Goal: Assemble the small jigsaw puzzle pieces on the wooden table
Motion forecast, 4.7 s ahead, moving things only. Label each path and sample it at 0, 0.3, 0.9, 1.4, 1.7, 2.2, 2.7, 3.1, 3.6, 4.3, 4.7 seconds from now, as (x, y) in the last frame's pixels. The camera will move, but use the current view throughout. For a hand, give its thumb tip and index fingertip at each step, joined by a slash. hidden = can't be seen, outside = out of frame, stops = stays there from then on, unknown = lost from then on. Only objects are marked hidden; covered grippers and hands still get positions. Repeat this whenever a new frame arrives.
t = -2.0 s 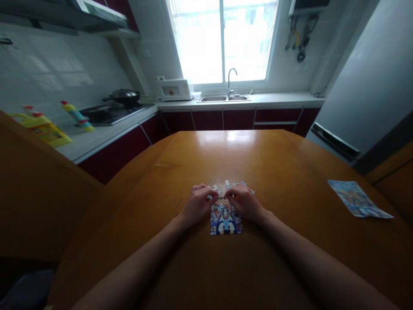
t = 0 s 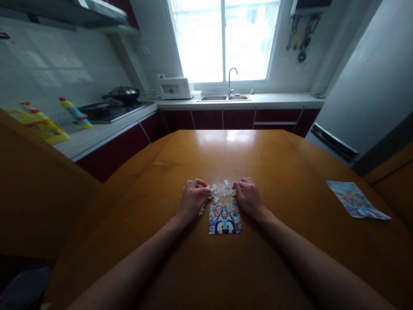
left hand: (212, 193)/(212, 195) (217, 199)/(216, 199) (221, 210)/(220, 209) (219, 199)/(220, 198) (224, 226)/(227, 202) (226, 233)/(231, 213) (225, 233)/(239, 226) (226, 229)/(232, 215) (228, 223)/(231, 216) (227, 232)/(234, 214) (226, 229)/(232, 221)
right hand: (234, 183)/(233, 192) (234, 183)/(233, 192) (225, 199)/(225, 202) (224, 204)/(224, 207) (226, 194)/(228, 200) (236, 184)/(232, 190) (235, 211)/(227, 207) (234, 216)/(232, 212) (241, 205)/(233, 202) (234, 207)/(234, 213) (230, 216)/(228, 213)

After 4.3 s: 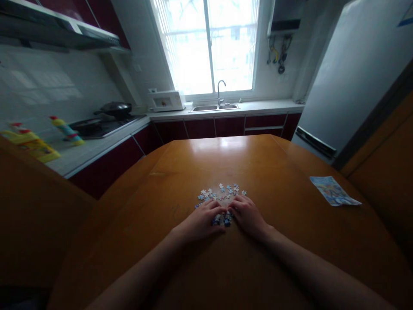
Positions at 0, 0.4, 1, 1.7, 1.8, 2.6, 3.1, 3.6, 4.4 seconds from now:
left hand: (224, 231)/(229, 214) (223, 229)/(228, 220) (216, 226)/(216, 223) (218, 229)/(223, 218) (218, 226)/(224, 217) (221, 220)/(222, 214) (220, 212)/(223, 213) (221, 208)/(225, 206) (221, 208)/(223, 209)
right hand: (230, 208)/(230, 213) (225, 216)/(224, 214) (228, 219)/(227, 216) (234, 205)/(225, 200) (233, 206)/(225, 199) (234, 203)/(226, 200) (232, 206)/(224, 206) (231, 205)/(229, 202) (230, 208)/(227, 209)

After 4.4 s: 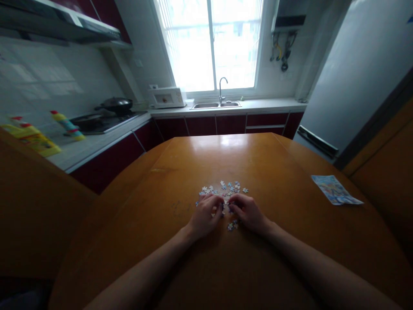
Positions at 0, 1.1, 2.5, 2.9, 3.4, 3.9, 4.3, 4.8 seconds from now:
left hand: (222, 205)/(224, 206) (215, 203)/(218, 207) (212, 222)/(218, 215) (210, 229)/(216, 223) (210, 228)/(214, 225) (220, 210)/(221, 215) (221, 208)/(222, 211) (222, 212)/(224, 213)
right hand: (231, 205)/(228, 205) (235, 196)/(236, 198) (236, 201)/(230, 201) (236, 199)/(231, 201) (254, 187)/(251, 184) (251, 187)/(246, 186) (249, 189)/(245, 189) (249, 190)/(244, 190)

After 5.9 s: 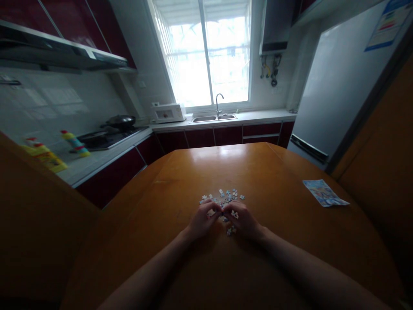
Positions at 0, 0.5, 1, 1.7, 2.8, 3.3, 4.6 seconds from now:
blue puzzle picture sheet: (324, 193) (324, 193) (320, 188) (197, 214) (170, 211) (156, 215) (156, 215)
bunch of jigsaw puzzle pieces: (223, 210) (223, 210) (226, 210) (226, 210) (196, 216) (185, 217) (181, 215)
left hand: (221, 211)/(221, 213) (214, 202)/(215, 205) (212, 200)/(214, 201) (188, 191)/(193, 189) (196, 220)/(196, 201) (189, 227)/(190, 211) (232, 211)/(230, 198)
right hand: (224, 214)/(223, 216) (234, 203)/(229, 203) (303, 190)/(306, 184) (199, 214)/(201, 213) (197, 202)/(203, 195) (182, 185)/(180, 187) (239, 205)/(237, 194)

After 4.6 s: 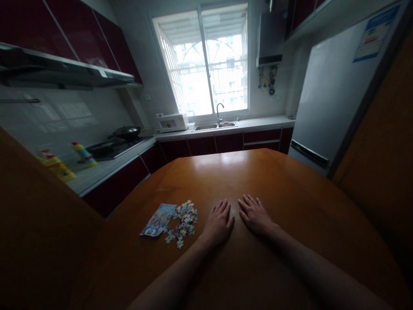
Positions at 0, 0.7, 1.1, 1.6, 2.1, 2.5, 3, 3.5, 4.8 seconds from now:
blue puzzle picture sheet: (159, 220) (162, 219) (197, 220) (238, 224) (232, 221) (239, 215) (268, 204) (271, 198) (271, 198)
bunch of jigsaw puzzle pieces: (183, 222) (183, 222) (194, 234) (231, 244) (230, 222) (230, 222) (230, 222) (239, 224) (236, 228)
left hand: (234, 217)/(231, 204) (165, 204)/(169, 202) (199, 207)/(199, 202) (234, 204)/(233, 200) (225, 204)/(226, 199) (214, 195)/(218, 190) (209, 231)/(211, 215) (238, 208)/(236, 197) (232, 210)/(232, 209)
right hand: (240, 211)/(238, 200) (239, 212)/(238, 201) (240, 212)/(238, 201) (245, 207)/(239, 201) (241, 213)/(241, 203) (245, 201)/(243, 198) (273, 188)/(270, 184) (247, 204)/(249, 195) (236, 207)/(235, 208)

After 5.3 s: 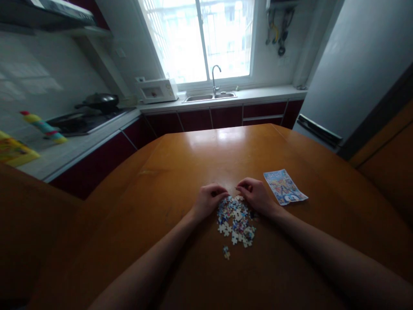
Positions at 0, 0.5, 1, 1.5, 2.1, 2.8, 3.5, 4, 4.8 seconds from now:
pale jigsaw piece: hidden hidden hidden hidden hidden (229, 191) (234, 184) stops
left hand: (230, 194)/(228, 195) (218, 185)/(217, 187) (220, 188)/(220, 192) (224, 193)/(224, 193) (214, 183)/(215, 187) (216, 183)/(217, 187) (228, 199)/(232, 195) (227, 196)/(231, 196) (230, 200)/(233, 200)
right hand: (237, 188)/(237, 190) (241, 189)/(239, 191) (241, 189)/(238, 191) (236, 190)/(232, 189) (233, 193)/(233, 199) (234, 193)/(228, 190) (240, 194)/(236, 196) (243, 186)/(242, 189) (237, 196)/(236, 198)

